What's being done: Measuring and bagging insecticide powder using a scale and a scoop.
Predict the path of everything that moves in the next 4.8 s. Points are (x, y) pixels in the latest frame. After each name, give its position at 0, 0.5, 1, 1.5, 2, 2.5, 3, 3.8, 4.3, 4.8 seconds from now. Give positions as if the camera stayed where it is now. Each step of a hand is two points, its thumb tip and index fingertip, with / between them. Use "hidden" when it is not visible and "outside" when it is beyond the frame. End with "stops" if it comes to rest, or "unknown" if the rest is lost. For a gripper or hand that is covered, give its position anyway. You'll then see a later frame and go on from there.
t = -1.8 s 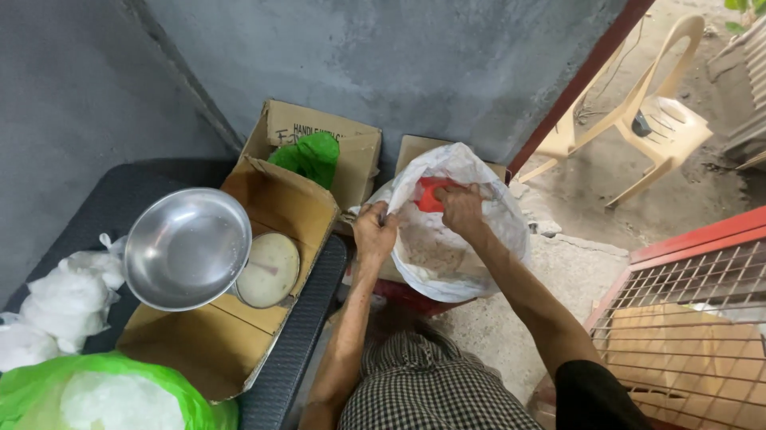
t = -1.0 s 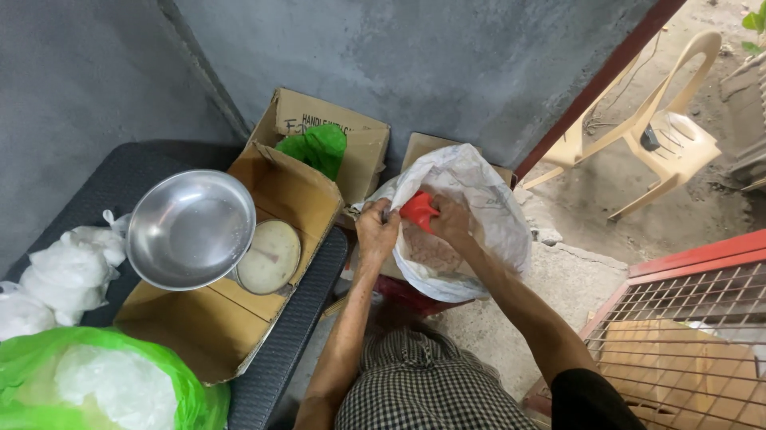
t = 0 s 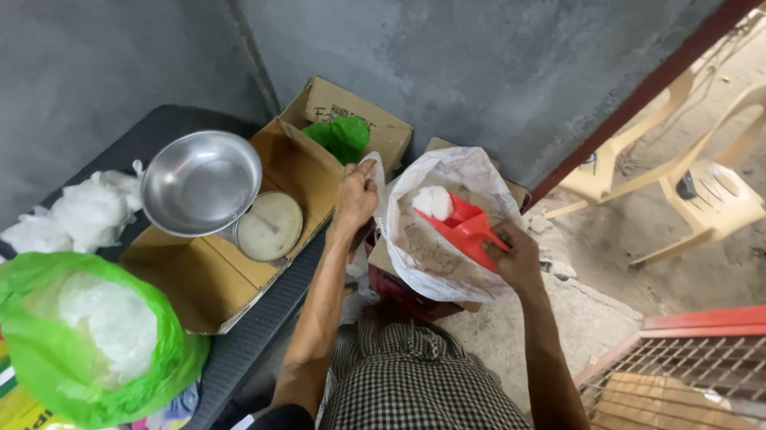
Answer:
red plastic scoop: (461, 227) (481, 215) (490, 218) (465, 213) (341, 173) (225, 180) (167, 180) (165, 166) (142, 175) (168, 170)
small clear plastic bag: (375, 176) (405, 142) (461, 189) (437, 183) (282, 163) (192, 184) (170, 189) (183, 187) (181, 184) (191, 181)
left hand: (369, 181)/(371, 158) (400, 143)/(401, 111) (479, 195)/(488, 181) (424, 173)/(444, 155) (281, 167)/(268, 141) (176, 202)/(168, 168) (156, 201)/(138, 173) (162, 200)/(152, 172) (171, 198)/(159, 163) (179, 193)/(159, 160)
right hand: (485, 244)/(492, 239) (513, 236)/(520, 232) (498, 228)/(506, 225) (481, 226)/(490, 219) (366, 181)/(371, 164) (250, 181)/(243, 164) (173, 163)/(171, 162) (167, 158)/(178, 162) (154, 167)/(157, 170) (184, 165)/(172, 164)

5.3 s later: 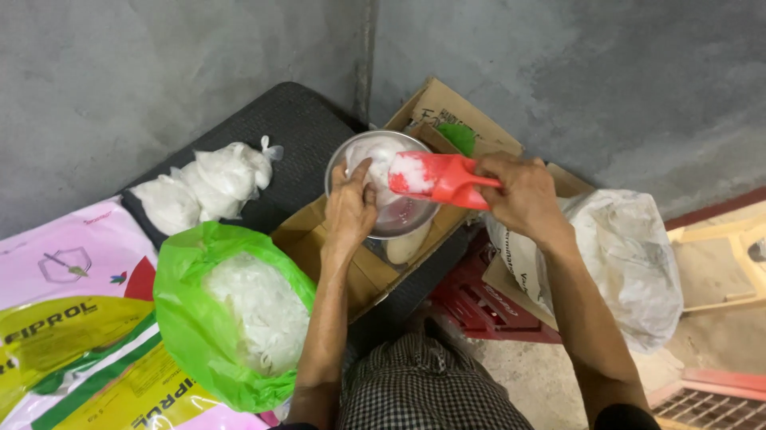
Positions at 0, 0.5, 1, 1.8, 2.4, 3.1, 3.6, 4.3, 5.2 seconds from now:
red plastic scoop: (443, 179) (636, 252) (579, 292) (563, 255) (608, 235) (568, 265) (556, 275) (558, 280) (536, 254)
left hand: (369, 188)/(369, 158) (446, 194)/(435, 164) (550, 275)/(536, 229) (535, 271)/(528, 231) (534, 273)/(523, 233) (536, 277)/(529, 237) (532, 274)/(522, 236) (530, 251)/(521, 224) (533, 255)/(525, 226)
right hand: (482, 187)/(476, 174) (679, 278)/(687, 266) (603, 291)/(593, 278) (577, 274)/(573, 252) (619, 246)/(621, 239) (587, 271)/(589, 264) (584, 287)/(568, 278) (566, 294)/(580, 274) (540, 262)/(550, 253)

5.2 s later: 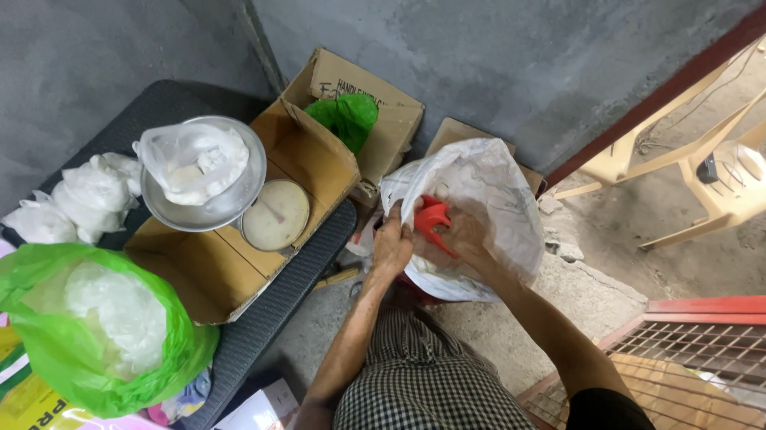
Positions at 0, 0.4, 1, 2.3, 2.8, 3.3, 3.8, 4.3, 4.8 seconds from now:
red plastic scoop: (431, 221) (431, 215) (441, 199) (476, 222) (498, 215) (495, 210) (327, 179) (214, 160) (205, 158)
small clear plastic bag: (194, 162) (194, 162) (194, 162) (194, 162) (194, 162) (194, 162) (184, 163) (209, 166) (207, 169)
left hand: (405, 225)/(396, 197) (406, 228)/(398, 199) (404, 227)/(395, 198) (446, 217)/(437, 206) (439, 243)/(451, 209) (418, 224)/(407, 197) (174, 185)/(151, 163) (169, 149)/(171, 144) (170, 157)/(181, 155)
right hand: (434, 229)/(446, 218) (435, 225)/(444, 214) (447, 204)/(454, 189) (483, 238)/(500, 234) (510, 234)/(530, 226) (520, 225)/(534, 221) (354, 183)/(369, 172) (230, 168)/(244, 150) (217, 161)/(205, 139)

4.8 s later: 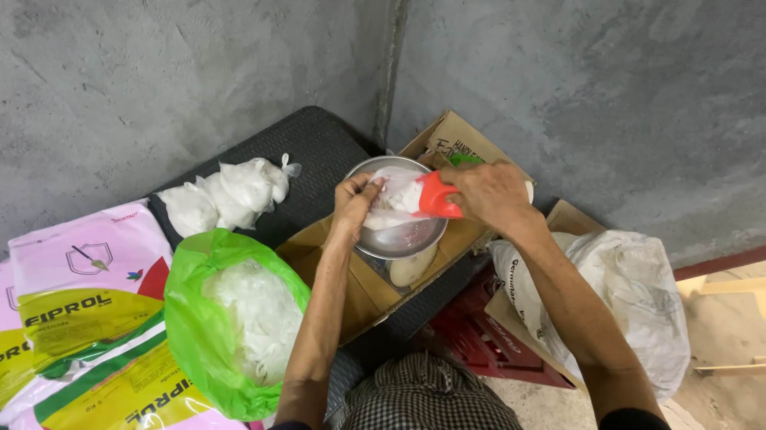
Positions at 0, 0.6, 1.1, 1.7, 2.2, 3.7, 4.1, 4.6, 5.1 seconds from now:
red plastic scoop: (438, 195) (408, 196) (433, 196) (559, 214) (649, 325) (577, 279) (618, 295) (637, 311) (637, 286)
small clear plastic bag: (393, 197) (383, 194) (396, 198) (426, 189) (408, 195) stops
left hand: (381, 181)/(387, 181) (372, 170)/(376, 160) (380, 176)/(388, 169) (428, 185)/(419, 160) (575, 310)/(567, 273) (559, 315)/(550, 284) (551, 323)/(554, 287) (548, 314)/(547, 279) (541, 313)/(536, 282)
right hand: (450, 201)/(445, 179) (425, 200)/(423, 194) (455, 192)/(446, 191) (597, 233)/(616, 221) (663, 331)/(675, 320) (590, 285)/(599, 271) (634, 310)/(646, 303) (662, 330)/(676, 324) (675, 298)/(688, 292)

